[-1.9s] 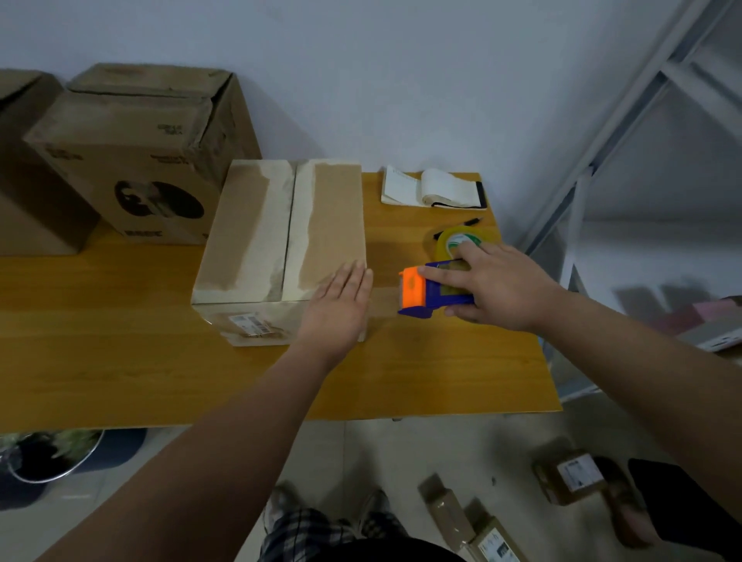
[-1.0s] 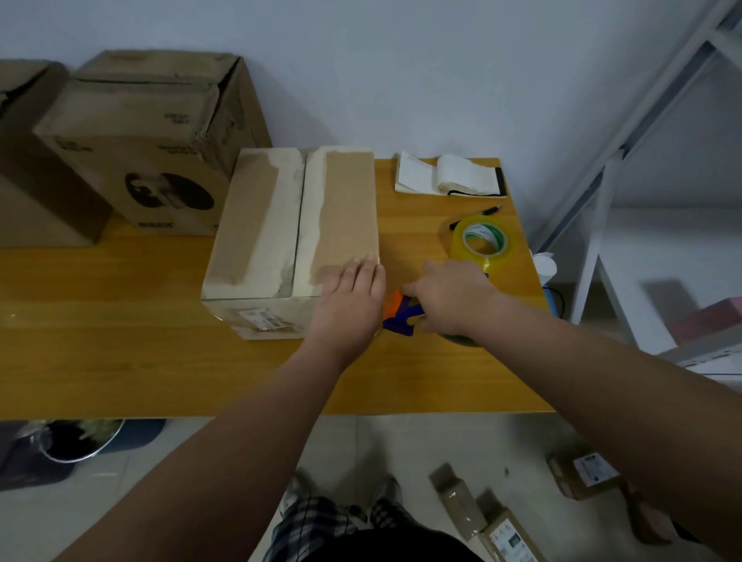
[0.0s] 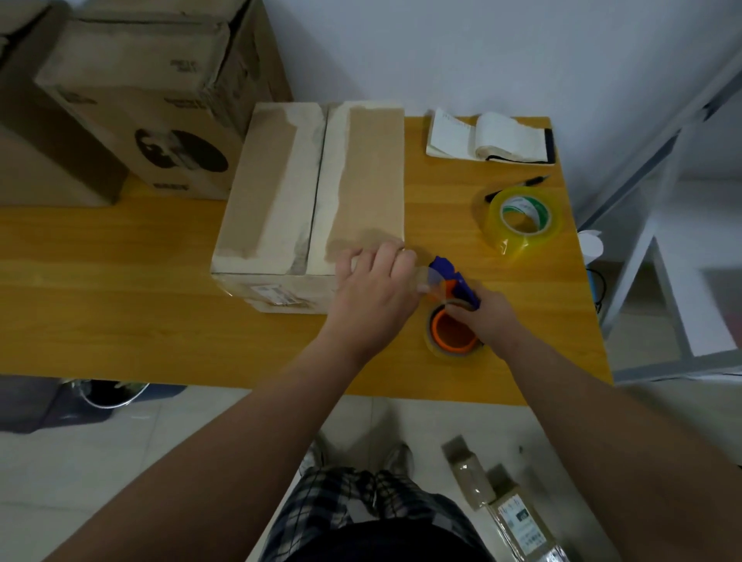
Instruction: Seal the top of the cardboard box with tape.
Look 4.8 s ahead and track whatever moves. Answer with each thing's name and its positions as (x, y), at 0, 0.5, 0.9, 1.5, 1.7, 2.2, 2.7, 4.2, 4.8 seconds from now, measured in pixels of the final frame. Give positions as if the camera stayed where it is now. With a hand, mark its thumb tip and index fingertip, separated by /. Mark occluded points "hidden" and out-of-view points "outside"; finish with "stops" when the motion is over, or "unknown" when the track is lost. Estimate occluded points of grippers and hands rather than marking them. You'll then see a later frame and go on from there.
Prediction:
left hand: (421, 282)/(400, 261) (405, 311)/(382, 260) (354, 317)/(347, 255) (347, 316)/(345, 257) (346, 314)/(344, 255) (343, 317)/(345, 257) (341, 314)/(346, 255) (242, 297)/(240, 256) (245, 248)/(264, 226)
right hand: (443, 306)/(463, 294) (432, 268)/(451, 255) (411, 280)/(427, 273) (411, 290)/(404, 274) (400, 290)/(400, 276) (391, 290)/(406, 291) (381, 291)/(396, 268) (381, 295)/(375, 262) (263, 246)/(269, 209)

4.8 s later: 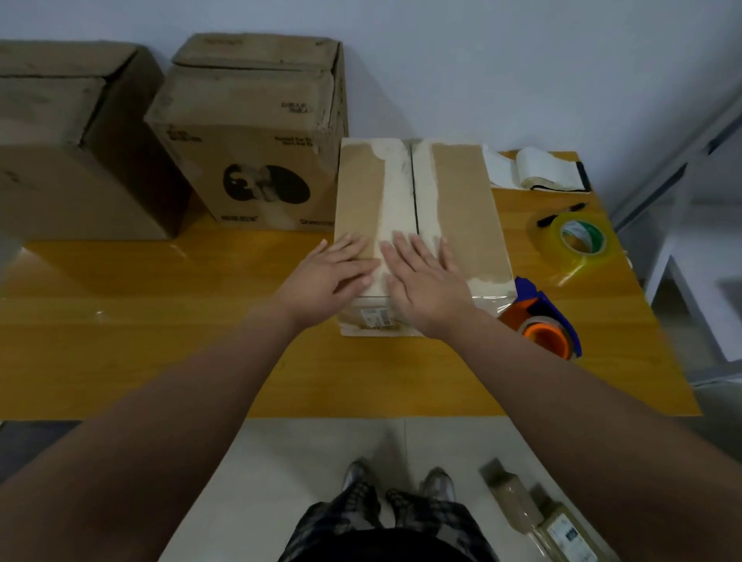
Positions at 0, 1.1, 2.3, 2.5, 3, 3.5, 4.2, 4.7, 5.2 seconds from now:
cardboard box with pale torn patches: (417, 229) (417, 229) (417, 229) (417, 229) (432, 265) (389, 317) (338, 331) (334, 303) (353, 300)
left hand: (369, 275)/(378, 254) (437, 286)/(424, 243) (392, 292)/(380, 247) (381, 295)/(374, 251) (375, 347)/(374, 314) (327, 456)/(347, 427) (316, 405)/(320, 345) (255, 354)/(251, 319) (341, 403)/(368, 366)
right hand: (387, 272)/(384, 237) (448, 310)/(447, 254) (494, 242)/(496, 216) (496, 243)/(498, 217) (512, 284)/(519, 251) (456, 353)/(539, 316) (439, 336)/(450, 306) (455, 327)/(468, 306) (397, 328)/(443, 298)

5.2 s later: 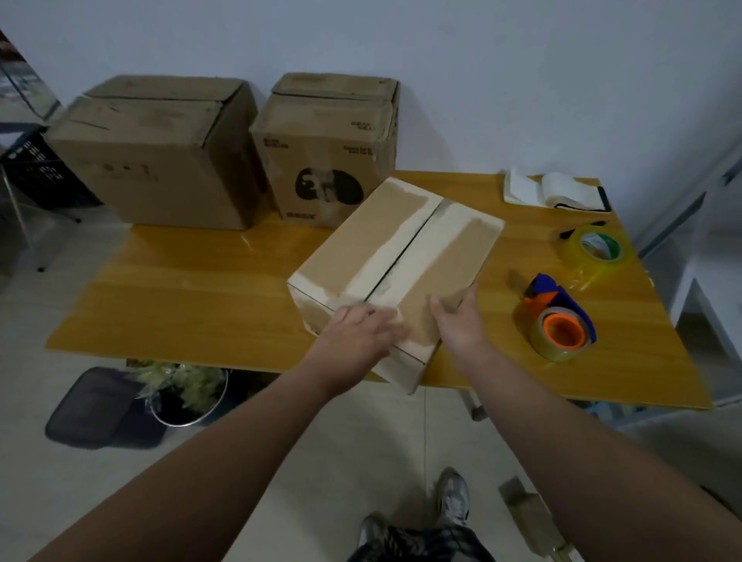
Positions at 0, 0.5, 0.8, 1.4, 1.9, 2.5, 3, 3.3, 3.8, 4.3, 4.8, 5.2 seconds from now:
cardboard box with pale torn patches: (397, 272) (444, 259) (455, 234) stops
blue and orange tape dispenser: (558, 319) (544, 306) (537, 324) (559, 237) (475, 241) (449, 244) (453, 271) (454, 270) (450, 276) stops
left hand: (385, 344)/(408, 316) (487, 324)/(485, 287) (507, 294)/(495, 266) (512, 182)/(515, 225) (469, 181)/(467, 196) (378, 218)/(377, 234) (366, 258)/(349, 275) (367, 258)/(347, 269) (379, 273)/(361, 288) (382, 274)/(367, 298) (375, 250)/(396, 265) (376, 273)/(389, 292)
right hand: (433, 292)/(471, 274) (556, 307)/(547, 293) (565, 329)/(570, 296) (592, 232)/(611, 206) (501, 240)/(508, 181) (458, 256)/(447, 197) (457, 273)/(437, 231) (455, 272)/(438, 230) (451, 274)/(434, 236) stops

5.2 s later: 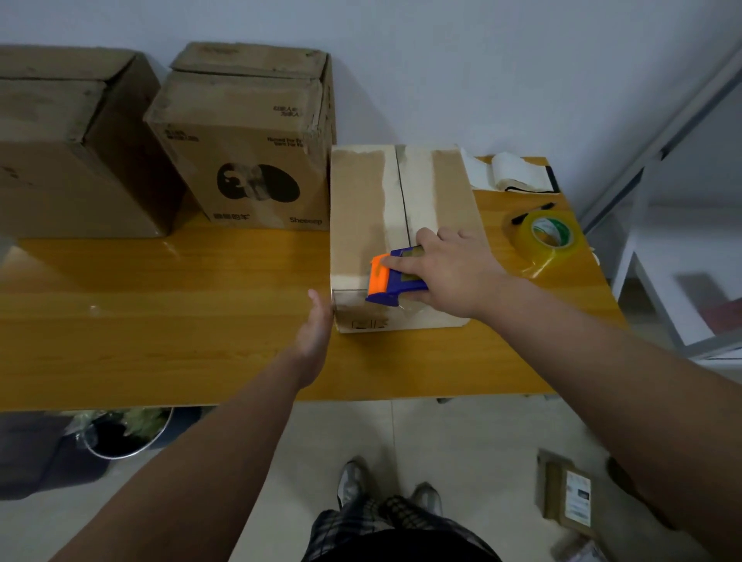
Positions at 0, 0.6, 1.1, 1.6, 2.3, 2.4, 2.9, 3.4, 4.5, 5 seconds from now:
blue and orange tape dispenser: (398, 278) (394, 274) (391, 272) (408, 267) (502, 267) (503, 267) (520, 263) (574, 260) (630, 248) (620, 257)
left hand: (319, 289)/(338, 305) (341, 302)/(353, 247) (336, 299)/(351, 273) (353, 292)/(362, 251) (375, 286)/(375, 254) (401, 293)/(405, 258) (432, 286)/(430, 272) (435, 287)/(430, 258) (480, 273)/(475, 238) (497, 283)/(501, 242)
right hand: (399, 288)/(378, 246) (398, 287)/(378, 245) (399, 289)/(376, 246) (412, 291)/(382, 241) (478, 282)/(453, 244) (479, 283)/(454, 246) (486, 281)/(457, 240) (541, 277)/(511, 235) (592, 273)/(565, 228) (599, 284)/(567, 244)

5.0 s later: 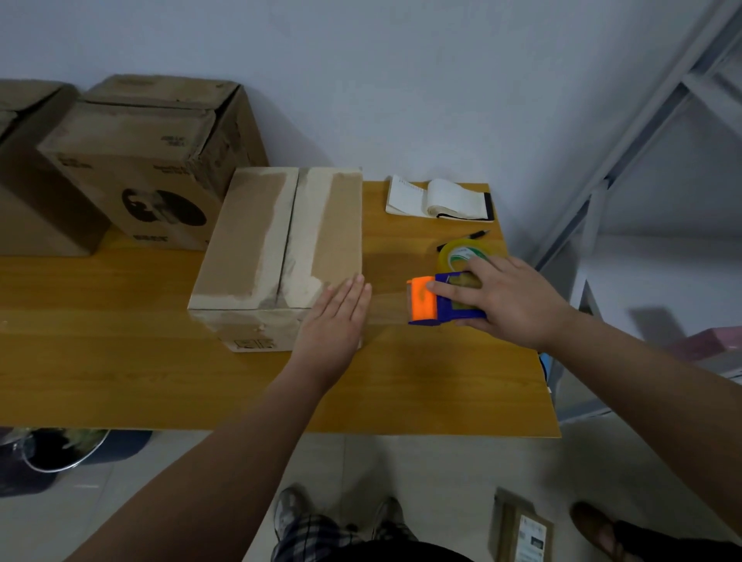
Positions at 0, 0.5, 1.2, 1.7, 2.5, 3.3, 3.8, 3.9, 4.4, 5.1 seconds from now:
blue and orange tape dispenser: (441, 299) (425, 316) (433, 327) (414, 345) (401, 352) stops
left hand: (364, 317)/(365, 275) (355, 312)/(365, 275) (362, 313)/(365, 277) (368, 317)/(362, 281) (321, 332)/(315, 283) (315, 333)/(314, 284) (312, 331)/(313, 282) (313, 331)/(313, 282) (312, 333)/(316, 284) (315, 342)/(313, 285)
right hand: (462, 323)/(432, 279) (430, 328)/(404, 291) (415, 330)/(415, 292) (403, 339)/(416, 337) (379, 327)/(380, 303) (339, 364)/(359, 305) (353, 319)/(361, 318) (350, 320)/(356, 313) (348, 314)/(359, 313) (348, 319)/(357, 294)

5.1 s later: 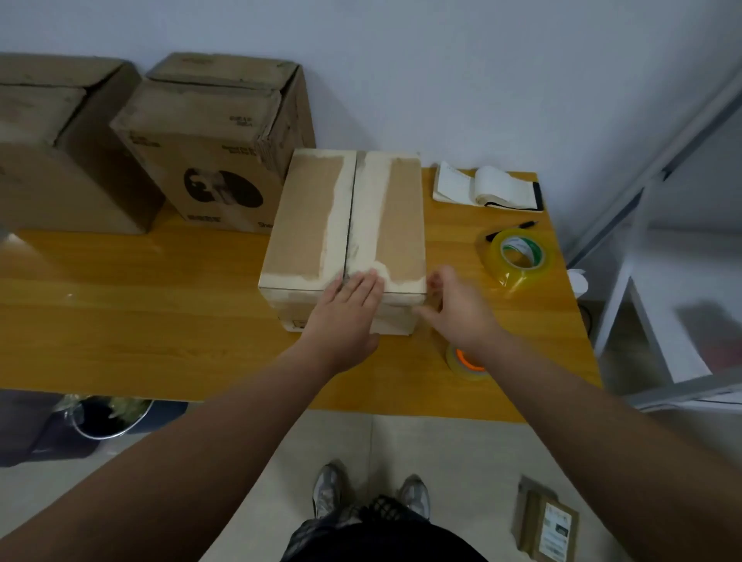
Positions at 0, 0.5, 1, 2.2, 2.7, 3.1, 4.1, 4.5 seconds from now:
left hand: (384, 325)/(383, 269) (364, 327)/(381, 279) (308, 321)/(323, 281) (276, 295)/(293, 252) (367, 280)/(370, 243) (367, 299)/(364, 247) (346, 293)/(350, 251) (283, 288)/(289, 246)
right hand: (416, 304)/(424, 280) (415, 331)/(413, 280) (416, 332)/(414, 276) (297, 295)/(309, 251) (376, 271)/(370, 245) (380, 310)/(381, 260) (419, 250)/(416, 257) (416, 245)/(413, 274)

